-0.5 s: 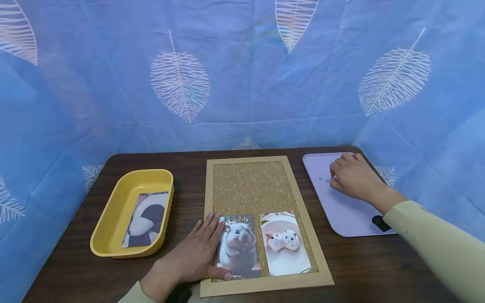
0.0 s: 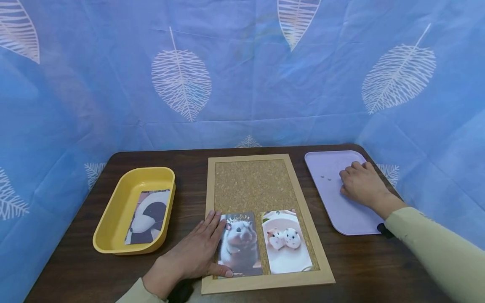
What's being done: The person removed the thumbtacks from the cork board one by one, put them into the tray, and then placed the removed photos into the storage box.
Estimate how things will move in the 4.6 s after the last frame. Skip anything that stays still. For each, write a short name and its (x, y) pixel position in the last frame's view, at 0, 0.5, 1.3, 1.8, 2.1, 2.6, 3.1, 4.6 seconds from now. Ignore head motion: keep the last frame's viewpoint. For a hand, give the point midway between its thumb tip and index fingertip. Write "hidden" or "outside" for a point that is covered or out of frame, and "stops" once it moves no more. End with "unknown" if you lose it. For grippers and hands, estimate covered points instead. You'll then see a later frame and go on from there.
right hand: (352, 183) (348, 185) (345, 178) (315, 190) (289, 205) (265, 229) (257, 242) (257, 242)

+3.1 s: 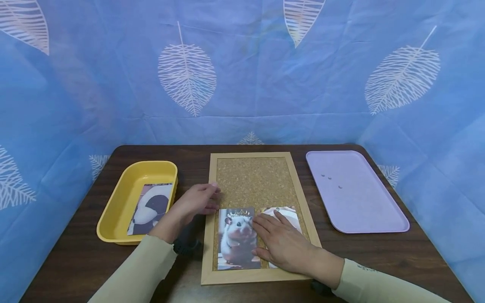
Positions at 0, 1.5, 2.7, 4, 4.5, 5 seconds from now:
crowned hamster photo: (238, 238) (238, 238) (238, 237) (234, 224) (228, 220) (193, 203)
left hand: (223, 188) (231, 189) (234, 212) (227, 202) (220, 196) (188, 178)

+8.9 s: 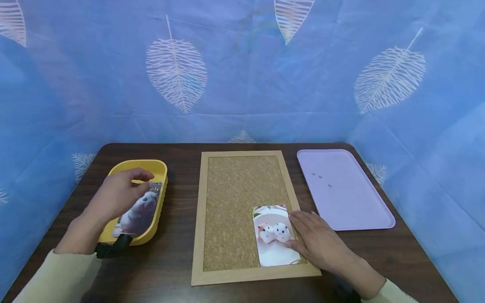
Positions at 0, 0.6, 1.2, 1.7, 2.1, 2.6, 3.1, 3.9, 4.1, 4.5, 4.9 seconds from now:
left hand: (160, 183) (246, 216) (269, 233) stops
right hand: (293, 230) (295, 227) (295, 227) (296, 222) (290, 205) (276, 202) (272, 206) stops

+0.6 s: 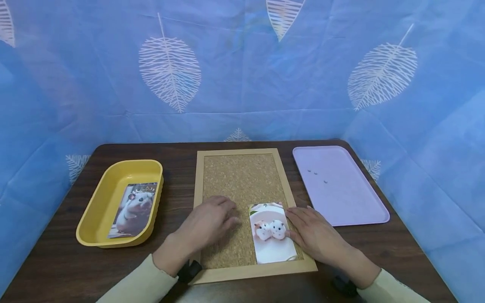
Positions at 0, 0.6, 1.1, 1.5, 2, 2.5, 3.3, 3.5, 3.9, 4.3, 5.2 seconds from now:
left hand: (242, 214) (265, 231) stops
right hand: (291, 224) (291, 224) (293, 219) (286, 202) (272, 200) (268, 204) stops

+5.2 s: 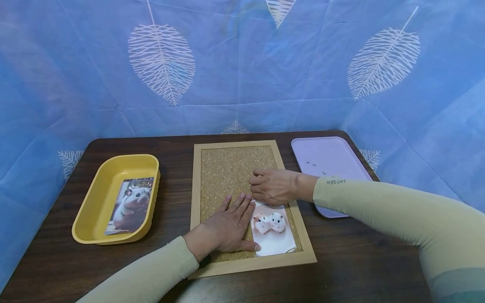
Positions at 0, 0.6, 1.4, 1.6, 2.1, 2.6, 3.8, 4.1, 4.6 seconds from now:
right hand: (265, 197) (266, 196) (266, 196) (266, 197) (265, 197) (265, 197) (303, 165) (325, 159) (333, 169)

